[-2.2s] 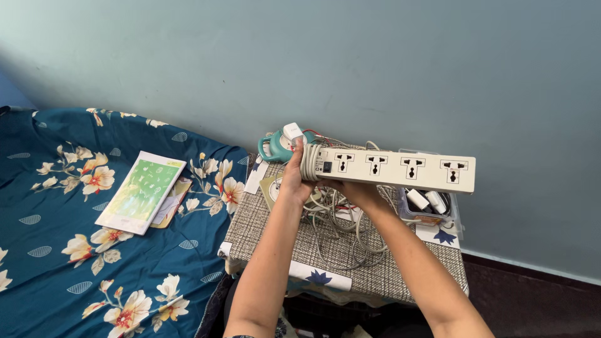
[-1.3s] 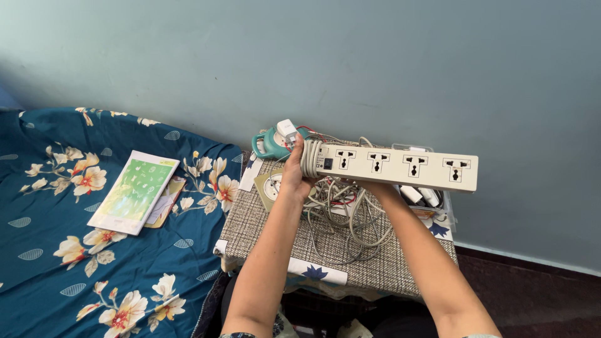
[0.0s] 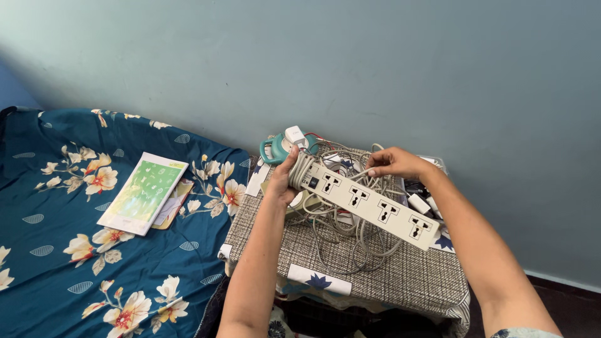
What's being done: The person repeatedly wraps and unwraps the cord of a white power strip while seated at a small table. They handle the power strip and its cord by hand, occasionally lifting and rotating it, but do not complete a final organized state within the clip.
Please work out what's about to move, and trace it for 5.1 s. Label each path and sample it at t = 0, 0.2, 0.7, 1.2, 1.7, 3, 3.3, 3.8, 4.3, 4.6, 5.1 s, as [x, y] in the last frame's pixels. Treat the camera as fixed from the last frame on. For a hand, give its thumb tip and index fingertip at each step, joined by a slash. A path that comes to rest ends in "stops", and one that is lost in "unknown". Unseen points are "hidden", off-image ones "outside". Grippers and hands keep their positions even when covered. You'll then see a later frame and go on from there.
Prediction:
white power strip with cord: [366, 203] [358, 200] [346, 213] [357, 159] [332, 156] [275, 141] [301, 156] [334, 186] [326, 177] [315, 179] [272, 130]
left hand: [292, 148]/[305, 154] [295, 151]/[305, 158] [304, 156]/[302, 162] [292, 110]/[300, 116] [286, 103]/[290, 110] [194, 105]/[209, 102] [235, 118]/[245, 116] [275, 135]/[288, 131] [281, 139]/[286, 135] [269, 136]/[273, 137] [223, 97]/[223, 99]
right hand: [370, 175]/[367, 173] [363, 171]/[363, 170] [354, 169]/[353, 166] [369, 106]/[377, 101] [375, 160]/[381, 160] [423, 93]/[429, 90] [384, 135]/[386, 130] [324, 135]/[312, 112] [335, 143]/[345, 150] [343, 152]/[357, 159] [344, 146]/[346, 160]

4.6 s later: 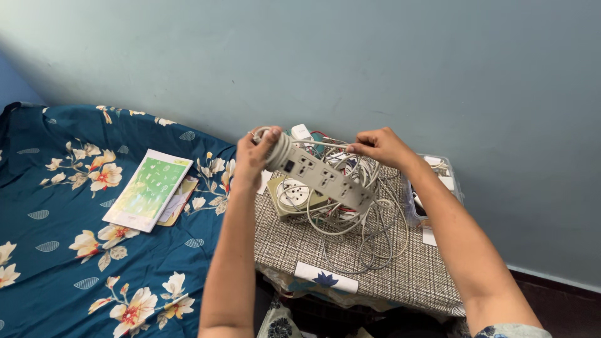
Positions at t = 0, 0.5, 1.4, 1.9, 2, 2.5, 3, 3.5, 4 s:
white power strip with cord: [319, 175] [278, 125] [335, 111] [343, 206] [331, 220] [330, 215] [334, 180] [344, 182] [334, 186]
left hand: [275, 131]/[278, 132] [231, 91]/[230, 93] [245, 135]/[266, 131] [274, 133]/[292, 147] [280, 141]/[294, 153] [305, 145]/[307, 156] [352, 120]/[325, 119] [369, 133]/[348, 131] [362, 129]/[350, 126]
right hand: [347, 149]/[362, 156] [348, 142]/[351, 157] [310, 200]/[312, 200] [338, 179]/[355, 180] [336, 183]/[354, 176] [340, 165]/[348, 154] [349, 155]/[355, 145] [341, 183]/[353, 172] [329, 176]/[349, 153]

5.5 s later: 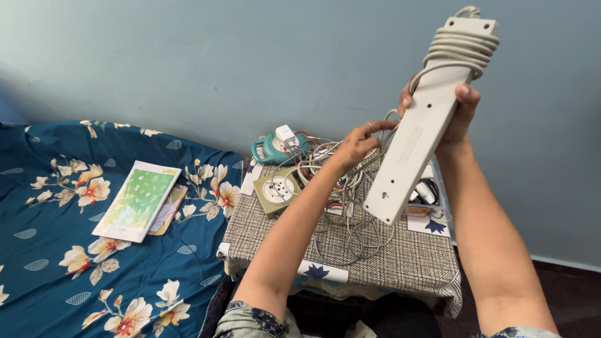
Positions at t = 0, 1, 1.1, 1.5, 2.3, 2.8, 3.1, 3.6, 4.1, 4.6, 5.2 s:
white power strip with cord: [429, 117] [434, 128] [438, 127] [540, 133] [496, 145] [384, 143] [399, 122] [478, 107] [502, 122] [493, 129] [468, 141]
left hand: [381, 145]/[396, 124] [376, 137]/[360, 132] [366, 133]/[355, 127] [263, 110]/[251, 121] [316, 98]/[326, 90] [358, 118]/[373, 114] [362, 131]/[365, 114] [332, 183]/[334, 177] [310, 35]/[312, 30] [305, 45]/[310, 32] [325, 149]/[325, 136]
right hand: [462, 87]/[414, 90] [451, 101]/[417, 99] [459, 100]/[425, 97] outside/[561, 99] [500, 128]/[491, 99] [398, 135]/[382, 114] [427, 105]/[406, 88] [530, 87]/[509, 73] [570, 103]/[535, 86] [533, 117]/[516, 89] [489, 126]/[475, 113]

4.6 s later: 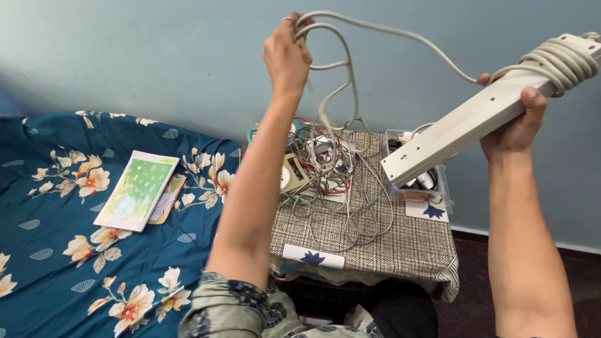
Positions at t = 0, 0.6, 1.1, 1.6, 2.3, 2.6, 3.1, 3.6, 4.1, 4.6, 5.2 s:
white power strip with cord: [488, 111] [465, 125] [454, 135] [446, 147] [478, 130] [481, 125] [476, 123] [443, 128] [365, 148] [370, 140] [421, 111]
left hand: [298, 29]/[303, 16] [323, 137]/[323, 124] [345, 174]/[346, 158] [348, 177]/[350, 170] [337, 99]/[332, 75] [322, 102]/[331, 71] [343, 102]/[333, 87] [359, 193]/[355, 154] [331, 181]/[334, 163] [344, 171]/[344, 173] [329, 74]/[330, 70]
right hand: [528, 97]/[513, 69] [485, 109]/[472, 96] [466, 115]/[460, 100] [448, 137]/[445, 117] [494, 122]/[487, 102] [501, 117]/[490, 97] [486, 115]/[488, 91] [437, 120]/[450, 100] [351, 138]/[370, 116] [360, 130]/[373, 116] [414, 106]/[428, 97]

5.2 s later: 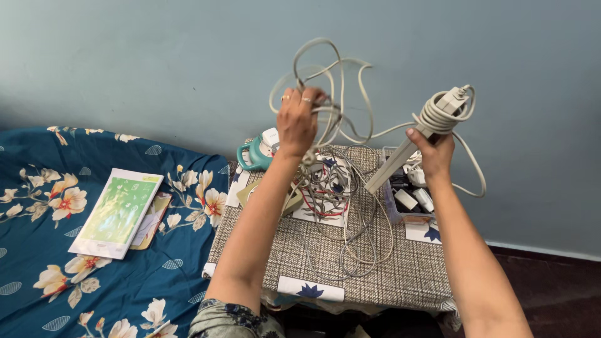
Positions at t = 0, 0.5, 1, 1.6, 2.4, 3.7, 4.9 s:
white power strip with cord: [416, 139] [377, 170] [351, 173] [345, 196] [361, 203] [285, 161] [267, 133]
left hand: [317, 101]/[319, 97] [321, 181]/[313, 140] [363, 171]/[346, 132] [331, 192]/[310, 156] [349, 213]/[343, 175] [263, 162]/[233, 130] [255, 155]/[216, 146]
right hand: [408, 132]/[421, 122] [360, 168]/[382, 143] [337, 185]/[355, 158] [358, 166]/[365, 145] [349, 178]/[344, 186] [323, 173]/[333, 175] [270, 169]/[268, 176]

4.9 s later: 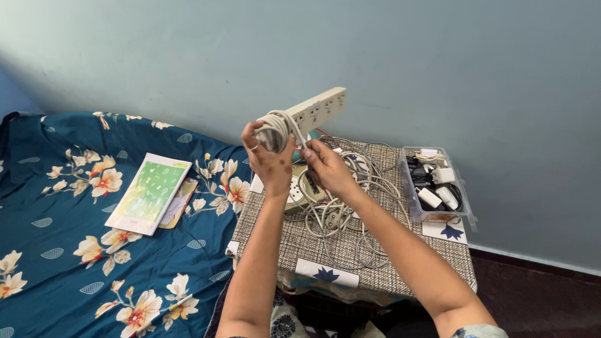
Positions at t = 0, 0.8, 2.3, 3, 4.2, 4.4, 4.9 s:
white power strip with cord: [305, 115] [362, 108] [343, 198] [330, 213] [326, 186] [322, 186] [310, 179]
left hand: [292, 137]/[258, 125] [291, 134]/[279, 135] [284, 153]/[300, 148] [286, 160]/[279, 139] [298, 156]/[276, 127] [309, 165]/[303, 143] [300, 146]/[291, 124]
right hand: [306, 150]/[302, 158] [317, 163]/[325, 163] [332, 167]/[339, 166] [313, 167]/[324, 165] [303, 175]/[327, 145] [308, 173]/[330, 152] [307, 165]/[321, 144]

